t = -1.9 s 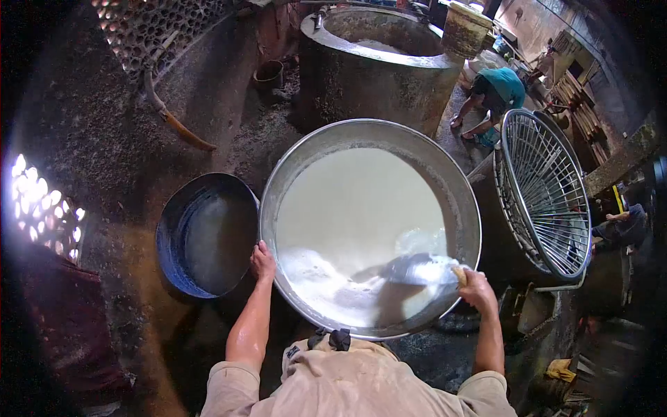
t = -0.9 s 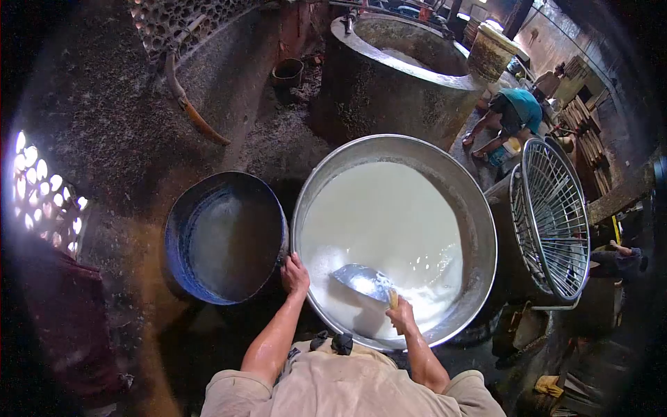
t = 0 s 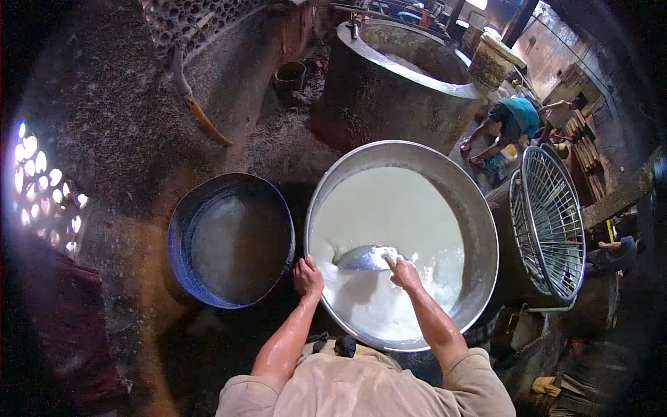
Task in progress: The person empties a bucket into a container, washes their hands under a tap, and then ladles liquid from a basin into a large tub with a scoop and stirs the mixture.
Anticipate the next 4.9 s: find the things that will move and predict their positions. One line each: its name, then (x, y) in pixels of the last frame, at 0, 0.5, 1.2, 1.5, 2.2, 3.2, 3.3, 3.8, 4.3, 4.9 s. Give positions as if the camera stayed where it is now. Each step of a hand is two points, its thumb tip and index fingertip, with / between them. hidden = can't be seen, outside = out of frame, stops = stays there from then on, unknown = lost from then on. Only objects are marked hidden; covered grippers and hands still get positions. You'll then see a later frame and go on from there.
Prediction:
metal scoop with wooden handle: (367, 259) (422, 298) (444, 257) (411, 275) (367, 262) (418, 299) (428, 301) (448, 254) (396, 283) (365, 256)
right hand: (396, 274)/(396, 265) (442, 311)/(443, 304) (465, 280)/(467, 271) (433, 296)/(434, 288) (412, 290)/(410, 269) (440, 314)/(442, 306) (455, 316)/(456, 308) (467, 279)/(470, 269) (417, 307)/(419, 301) (411, 284)/(408, 267)

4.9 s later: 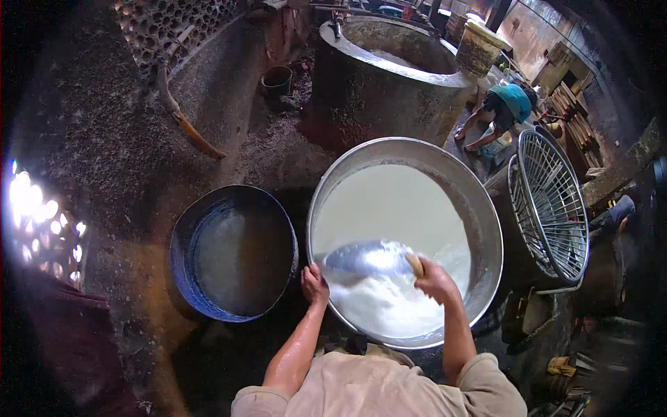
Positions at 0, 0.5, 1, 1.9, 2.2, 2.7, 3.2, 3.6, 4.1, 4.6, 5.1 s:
metal scoop with wooden handle: (369, 259) (374, 261) (426, 299) (421, 268) (394, 283) (373, 270) (370, 255) (408, 288) (451, 292) (435, 256) (390, 286)
right hand: (418, 283)/(414, 266) (402, 276)/(404, 268) (450, 310)/(450, 303) (445, 287)/(446, 283) (418, 306)/(419, 299) (420, 294)/(418, 277) (400, 267)/(400, 258) (428, 300)/(429, 290) (490, 302)/(485, 289) (459, 275)/(460, 270) (416, 309)/(419, 302)

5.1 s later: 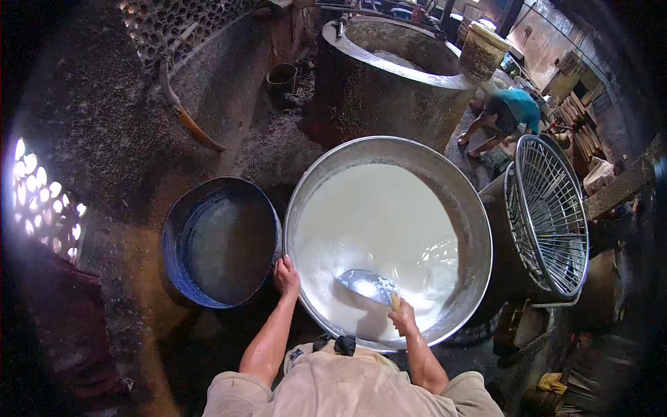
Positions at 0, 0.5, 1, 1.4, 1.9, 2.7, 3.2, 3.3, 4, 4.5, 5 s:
metal scoop with wooden handle: (367, 286) (345, 262) (348, 253) (391, 290) (437, 300) (387, 279) (351, 305) (350, 307) (225, 222) (240, 215) (225, 258)
left hand: (286, 256)/(287, 261) (288, 257)/(288, 263) (287, 257)/(288, 263) (287, 256)/(288, 261) (286, 256)/(285, 260) (287, 256)/(286, 261) (288, 257)/(287, 261) (284, 259)/(284, 260) (201, 322)/(204, 320) (184, 292)/(189, 296) (191, 298)/(196, 304)
right hand: (392, 312)/(396, 305) (392, 290)/(391, 268) (378, 269)/(380, 261) (410, 305)/(411, 296) (475, 314)/(472, 301) (413, 302)/(414, 296) (381, 333)/(386, 323) (384, 339)/(389, 326) (250, 268)/(256, 266) (262, 227)/(268, 227) (241, 283)/(241, 290)

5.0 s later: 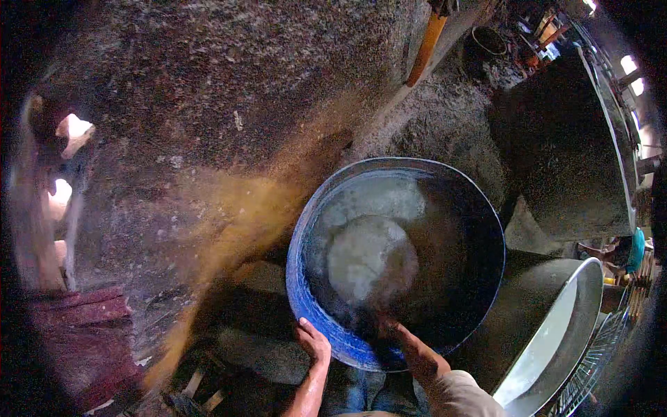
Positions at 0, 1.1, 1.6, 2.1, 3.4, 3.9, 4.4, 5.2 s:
metal scoop with wooden handle: (371, 263) (541, 370) (517, 364) (534, 359) (377, 276) (524, 355) (541, 365) (524, 363)
left hand: (306, 321)/(305, 322) (379, 390)/(370, 379) (393, 407)/(382, 397) (358, 412)/(349, 401) outside (329, 403)/(325, 393) (445, 405)/(445, 395) (494, 383)/(487, 373)
right hand: (386, 318)/(378, 321) (519, 414)/(520, 414) (488, 397)/(488, 398) (499, 395)/(497, 398) (387, 333)/(387, 333) (509, 406)/(510, 404) (516, 404)/(516, 404) (505, 397)/(505, 398)

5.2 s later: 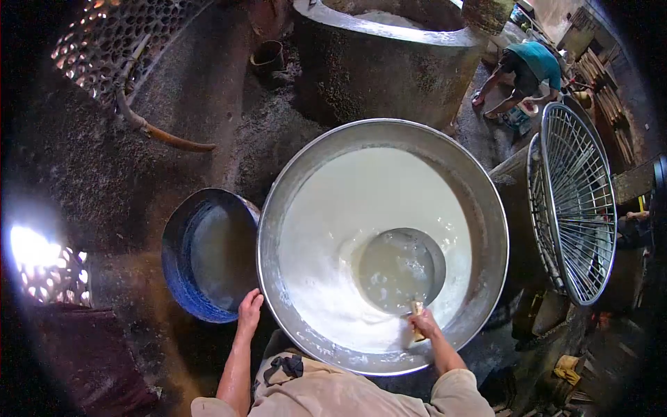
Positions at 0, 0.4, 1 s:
metal scoop with wooden handle: (400, 271) (454, 257) (300, 235)
left hand: (260, 297)/(258, 292) (270, 306)/(267, 297) (279, 309)/(270, 298)
right hand: (409, 317)/(412, 319) (469, 299)/(472, 298) (336, 263)/(333, 249)

